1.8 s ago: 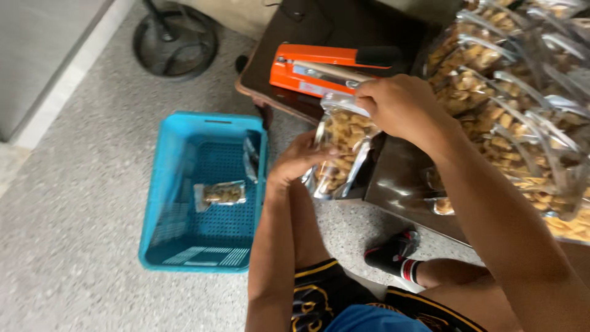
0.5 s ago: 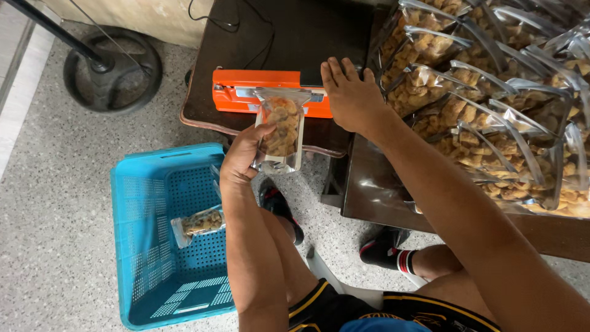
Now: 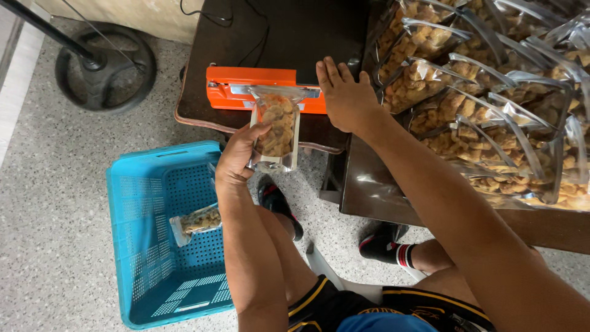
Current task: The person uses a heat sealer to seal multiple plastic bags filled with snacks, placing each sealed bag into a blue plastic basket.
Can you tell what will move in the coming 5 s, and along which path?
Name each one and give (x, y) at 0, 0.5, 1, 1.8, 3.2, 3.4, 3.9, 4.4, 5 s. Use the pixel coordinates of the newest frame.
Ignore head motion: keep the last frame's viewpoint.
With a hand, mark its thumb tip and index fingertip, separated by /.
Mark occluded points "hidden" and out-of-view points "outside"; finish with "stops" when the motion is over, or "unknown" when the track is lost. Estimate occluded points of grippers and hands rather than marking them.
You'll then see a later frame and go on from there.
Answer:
clear snack pouch: (276, 127) (277, 128) (278, 127) (292, 181) (211, 234) (219, 221) (224, 210) hidden hidden
clear snack pouch: (197, 222) (197, 222) (197, 222) (197, 222) (197, 222) (197, 223) (196, 223) (219, 228) (214, 224)
left hand: (266, 124)/(274, 120) (267, 124)/(273, 122) (266, 125)/(273, 123) (274, 208)/(280, 163) (206, 230)/(215, 234) (200, 230)/(194, 243) (190, 243)/(192, 244) (230, 231)/(224, 235) (229, 234)/(218, 232)
right hand: (337, 101)/(323, 62) (342, 101)/(324, 62) (337, 99)/(323, 60) (335, 125)/(318, 97) (211, 230)/(207, 233) (219, 227)/(224, 222) (224, 219)/(229, 215) (214, 219)/(209, 219) (214, 234)/(189, 225)

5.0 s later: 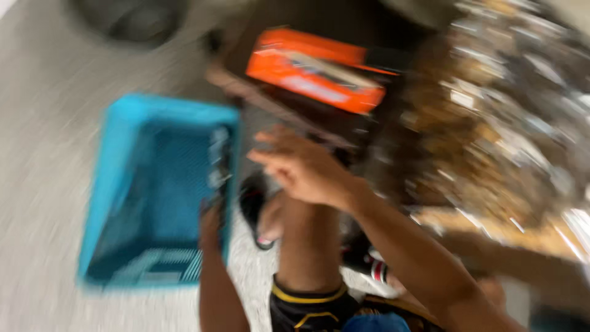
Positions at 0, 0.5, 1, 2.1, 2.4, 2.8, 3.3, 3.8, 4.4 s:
orange heat sealer: (318, 72) (318, 72) (318, 72) (327, 84) (324, 86) (323, 84) (324, 83) (329, 82) (329, 80)
clear snack pouch: hidden (509, 208) (471, 189) (351, 119) (348, 118) (350, 116) (348, 116) (350, 123) (426, 171)
left hand: (226, 205)/(214, 201) (234, 173)/(220, 162) (430, 213)/(432, 159) (332, 114)/(339, 110) (329, 112)/(334, 114) (329, 110)/(334, 111) (327, 110)/(332, 110) (326, 121)/(330, 124) (371, 183)/(375, 149)
right hand: (269, 172)/(251, 155) (496, 208)/(501, 183) (483, 163)/(474, 158) (398, 110)/(402, 77) (396, 115)/(398, 80) (393, 115)/(397, 79) (393, 115)/(398, 78) (408, 112)/(403, 70) (467, 106)/(442, 101)

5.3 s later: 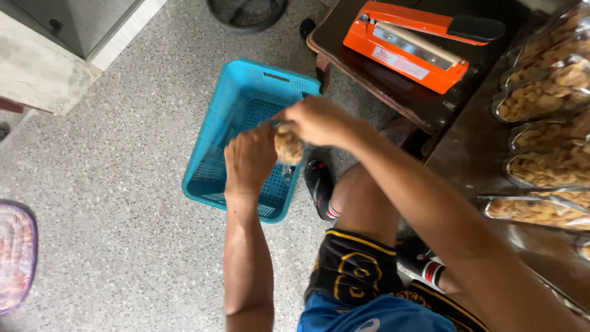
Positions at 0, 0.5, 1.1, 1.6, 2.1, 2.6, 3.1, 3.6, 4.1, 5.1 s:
orange heat sealer: (410, 48) (410, 48) (410, 48) (410, 48) (410, 48) (412, 40) (407, 45) (405, 49) (407, 48) (425, 43)
clear snack pouch: (288, 143) (272, 172) (277, 188) (328, 185) hidden hidden hidden hidden hidden hidden
clear snack pouch: (537, 210) (537, 210) (537, 210) (537, 210) (500, 183) (397, 90) (391, 87) (389, 88) (390, 86) (390, 99)
left hand: (273, 128)/(270, 127) (264, 166)/(259, 173) (272, 187)/(266, 191) (403, 164)/(415, 134) (520, 214)/(527, 174) (416, 76)/(414, 77) (408, 64)/(408, 70) (408, 61)/(407, 67) (411, 60)/(407, 66) (403, 90)/(405, 80)
right hand: (285, 126)/(281, 122) (290, 172)/(280, 158) (278, 186)/(267, 170) (541, 205)/(541, 166) outside/(580, 163) (518, 59)/(537, 9) (499, 78)/(504, 35) (494, 87)/(493, 46) (493, 86)/(491, 46) (519, 77)/(510, 32)

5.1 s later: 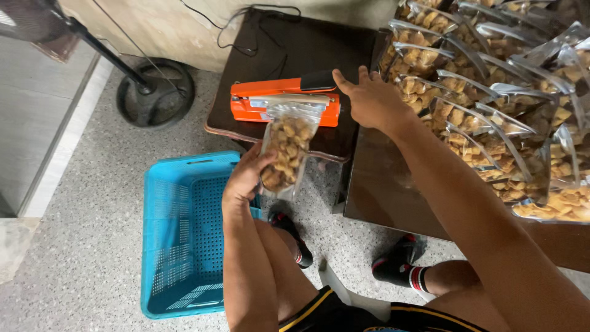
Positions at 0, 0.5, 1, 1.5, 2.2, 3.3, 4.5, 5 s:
clear snack pouch: (288, 149) (319, 150) (343, 150) (326, 153) (286, 135) (285, 136) (283, 174) (181, 258)
left hand: (274, 153)/(279, 139) (304, 175)/(300, 140) (330, 175)/(326, 137) (315, 165)/(313, 139) (271, 130)/(281, 128) (273, 124)/(281, 123) (275, 195)/(269, 162) (166, 251)/(157, 248)
right hand: (362, 102)/(337, 72) (339, 74)/(331, 82) (350, 85)/(344, 88) (317, 96)/(315, 88) (358, 92)/(348, 56) (351, 112)/(339, 88) (303, 142)/(301, 140) (182, 237)/(181, 236)

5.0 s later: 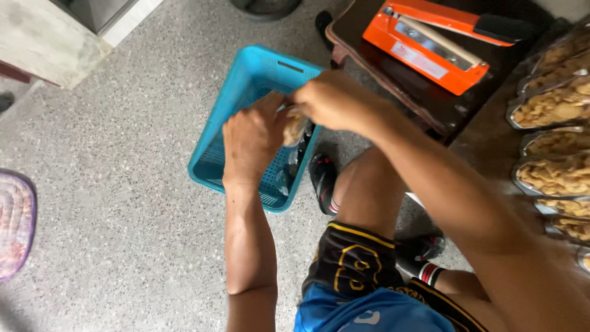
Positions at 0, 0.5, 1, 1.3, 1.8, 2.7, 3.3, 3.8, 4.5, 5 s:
clear snack pouch: (293, 126) (267, 173) (275, 189) (271, 195) (267, 188) (346, 187) hidden hidden hidden hidden
clear snack pouch: (556, 175) (556, 175) (556, 175) (556, 175) (556, 175) (533, 170) (429, 117) (404, 89) (399, 87) (403, 84)
left hand: (288, 110)/(279, 103) (260, 160)/(253, 162) (278, 181)/(271, 183) (282, 186)/(277, 189) (282, 189)/(272, 189) (488, 91)/(483, 87) (449, 112)/(447, 100) (415, 66)/(419, 74) (414, 61)/(416, 72) (418, 60)/(421, 68)
right hand: (299, 108)/(295, 108) (275, 150)/(268, 139) (270, 161)/(264, 152) (282, 160)/(274, 148) (423, 143)/(419, 117) outside (521, 59)/(533, 41) (510, 66)/(526, 26) (492, 83)/(504, 46) (488, 82)/(498, 50)

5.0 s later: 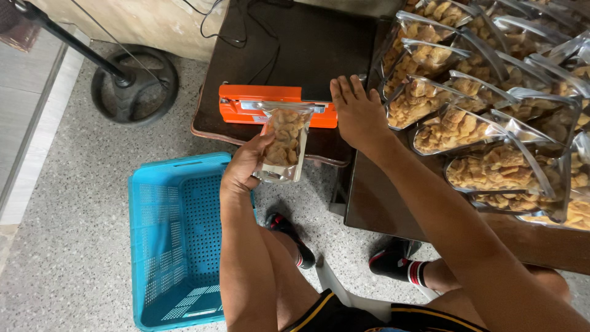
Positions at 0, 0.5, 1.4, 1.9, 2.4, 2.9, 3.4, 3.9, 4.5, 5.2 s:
orange heat sealer: (277, 106) (278, 107) (267, 99) stops
clear snack pouch: (284, 140) (286, 142) (305, 169) (296, 174) (167, 214) (175, 184) (212, 185) (215, 196) (215, 196) hidden
clear snack pouch: (413, 101) (413, 101) (413, 101) (413, 101) (413, 101) (413, 101) (413, 101) (400, 97) (330, 136) (279, 136)
left hand: (270, 133)/(282, 130) (271, 134)/(282, 131) (286, 191)/(292, 156) (282, 201)/(272, 150) (157, 202)/(148, 190) (178, 180)/(182, 186) (211, 183)/(207, 192) (188, 159)/(182, 156) (348, 161)/(344, 131) (263, 131)/(280, 129)
right hand: (346, 110)/(336, 80) (346, 111)/(336, 81) (345, 104)/(339, 83) (318, 131)/(310, 121) (176, 193)/(165, 193) (213, 194)/(194, 181) (223, 189)/(209, 171) (407, 76)/(414, 50) (350, 112)/(348, 104) (335, 107)/(322, 72)

